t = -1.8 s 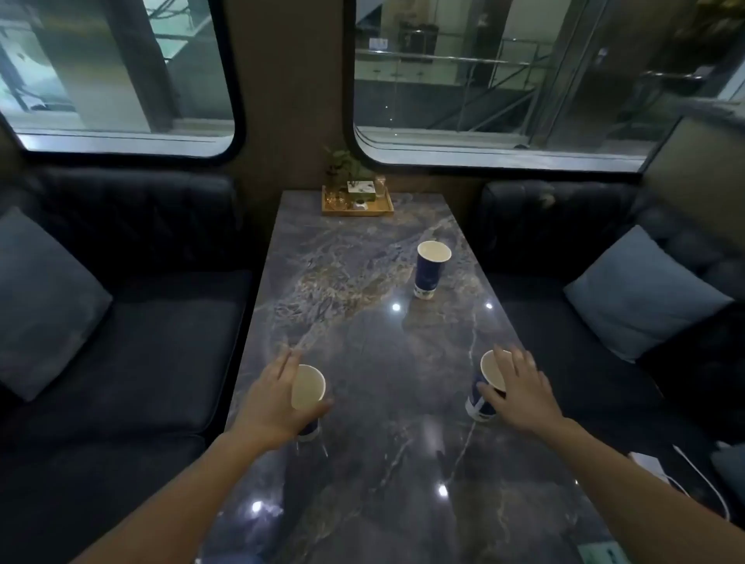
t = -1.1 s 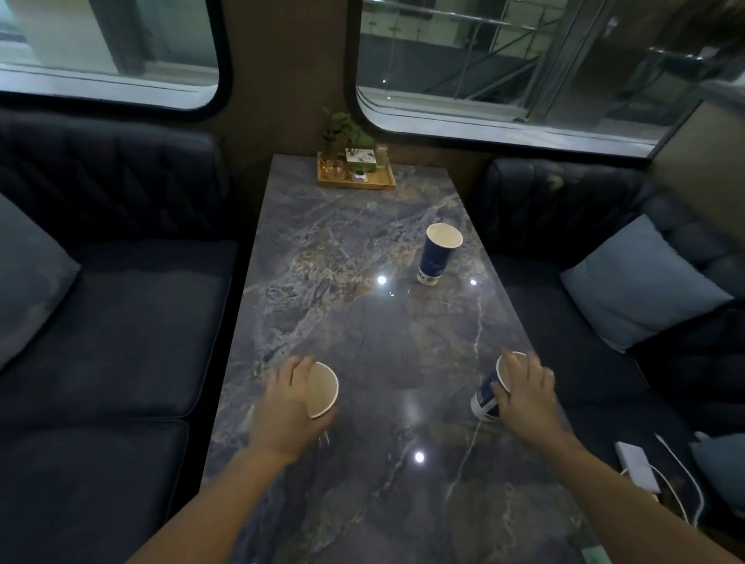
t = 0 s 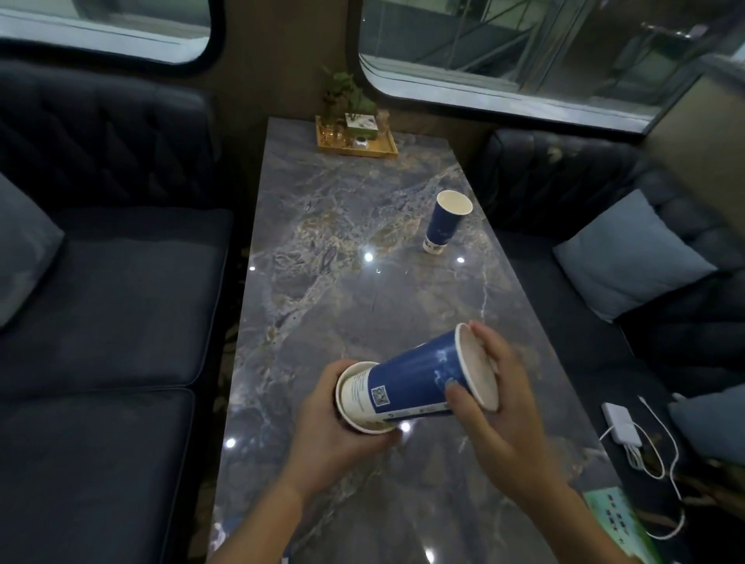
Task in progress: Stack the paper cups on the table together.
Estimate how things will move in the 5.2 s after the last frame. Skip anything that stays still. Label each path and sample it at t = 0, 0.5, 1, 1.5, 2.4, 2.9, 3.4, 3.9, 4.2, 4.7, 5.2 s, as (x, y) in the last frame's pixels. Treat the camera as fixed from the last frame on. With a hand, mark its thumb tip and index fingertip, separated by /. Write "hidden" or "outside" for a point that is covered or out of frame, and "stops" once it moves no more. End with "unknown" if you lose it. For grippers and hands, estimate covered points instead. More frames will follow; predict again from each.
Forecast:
blue paper cup: (359, 413) (360, 423) (359, 417) (385, 368) (350, 288) (343, 300) (354, 343) (394, 386) (408, 393) (417, 432) (477, 496)
blue paper cup: (421, 378) (392, 417) (392, 401) (413, 333) (366, 263) (359, 273) (376, 315) hidden hidden hidden hidden
blue paper cup: (446, 221) (446, 221) (446, 221) (446, 221) (443, 216) (434, 223) (433, 277) (431, 354) (451, 363) (464, 399) (522, 456)
left hand: (396, 434)/(371, 369) (413, 460)/(394, 375) (413, 440)/(403, 366) (403, 399)/(385, 363) (356, 292)/(350, 288) (349, 304)/(342, 301) (362, 352)/(348, 354) (401, 408)/(378, 401) (418, 420)/(396, 408) (436, 463)/(407, 442) (494, 537)/(456, 501)
right hand: (450, 383)/(470, 324) (370, 439)/(390, 360) (371, 412)/(392, 361) (420, 328)/(412, 305) (444, 222)/(450, 209) (442, 229)/(444, 230) (460, 271)/(458, 252) (501, 325)/(494, 310) (517, 329)/(509, 306) (448, 405)/(444, 366) (517, 472)/(509, 424)

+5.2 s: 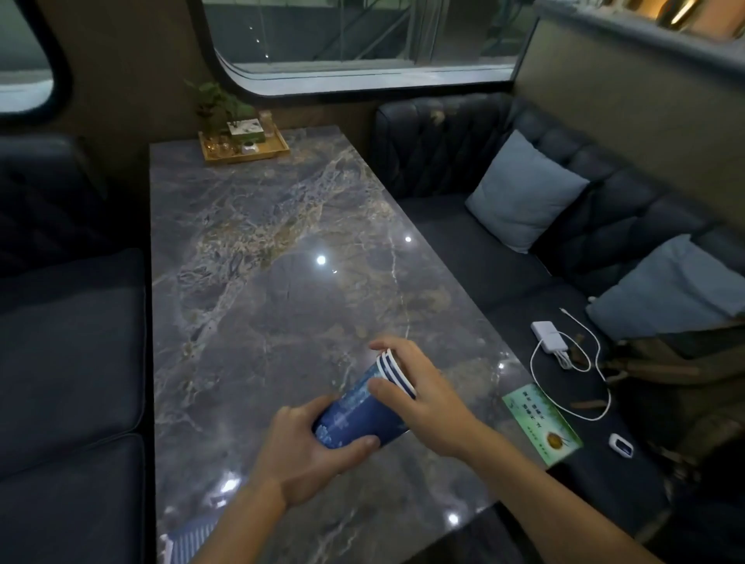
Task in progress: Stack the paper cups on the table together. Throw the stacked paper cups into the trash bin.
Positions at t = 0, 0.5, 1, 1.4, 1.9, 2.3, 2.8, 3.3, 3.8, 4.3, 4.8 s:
blue paper cup: (356, 414) outside outside outside outside outside outside outside outside stops
left hand: (374, 441)/(348, 426) outside outside outside outside outside outside outside outside outside outside
right hand: (372, 380)/(368, 346) (648, 557)/(617, 504) outside outside outside outside outside outside outside outside outside

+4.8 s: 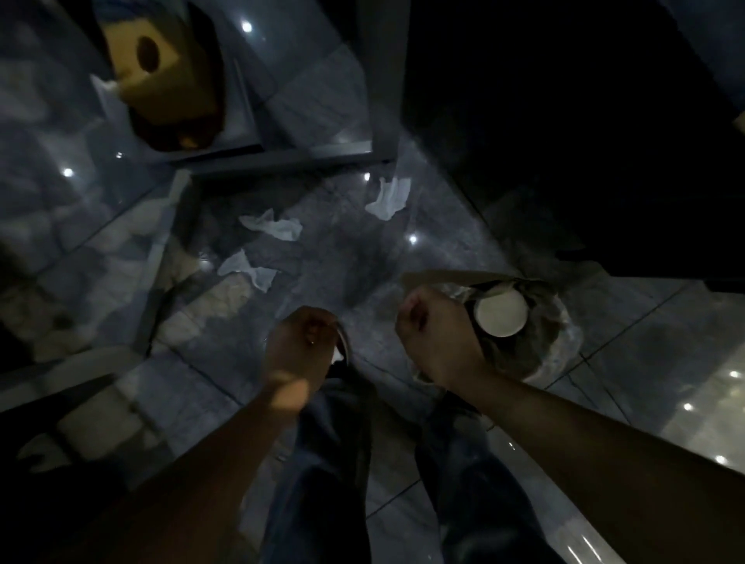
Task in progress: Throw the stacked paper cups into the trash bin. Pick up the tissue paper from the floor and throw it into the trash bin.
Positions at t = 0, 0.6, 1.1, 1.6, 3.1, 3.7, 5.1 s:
crumpled white tissue: (248, 270) (248, 270) (257, 278) (272, 277) (270, 234) (278, 240) (293, 242)
crumpled white tissue: (272, 226) (272, 226) (269, 228) (272, 223) (256, 222) (272, 229) (288, 234)
left hand: (329, 324)/(336, 326) (252, 321)/(253, 316) (251, 285)/(250, 280) (263, 279)/(255, 267) (244, 224)/(269, 217) (261, 216)/(281, 215) (282, 220)/(295, 229)
right hand: (401, 314)/(403, 317) (306, 282)/(307, 277) (290, 248)/(274, 233) (277, 239)/(266, 229) (257, 227)/(247, 221) (272, 248)/(262, 232) (385, 203)/(382, 195)

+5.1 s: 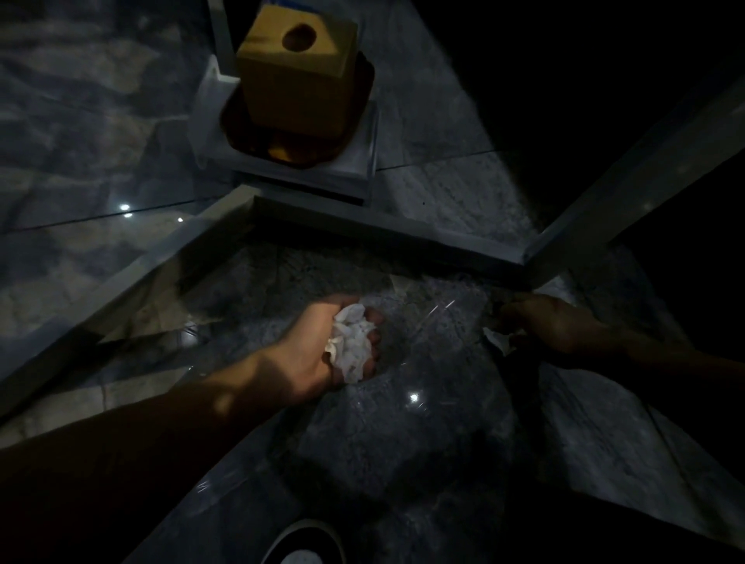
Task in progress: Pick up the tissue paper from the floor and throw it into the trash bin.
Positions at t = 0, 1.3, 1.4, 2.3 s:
crumpled white tissue: (350, 345) hidden outside hidden
crumpled white tissue: (352, 329) hidden outside hidden
crumpled white tissue: (501, 338) hidden hidden outside

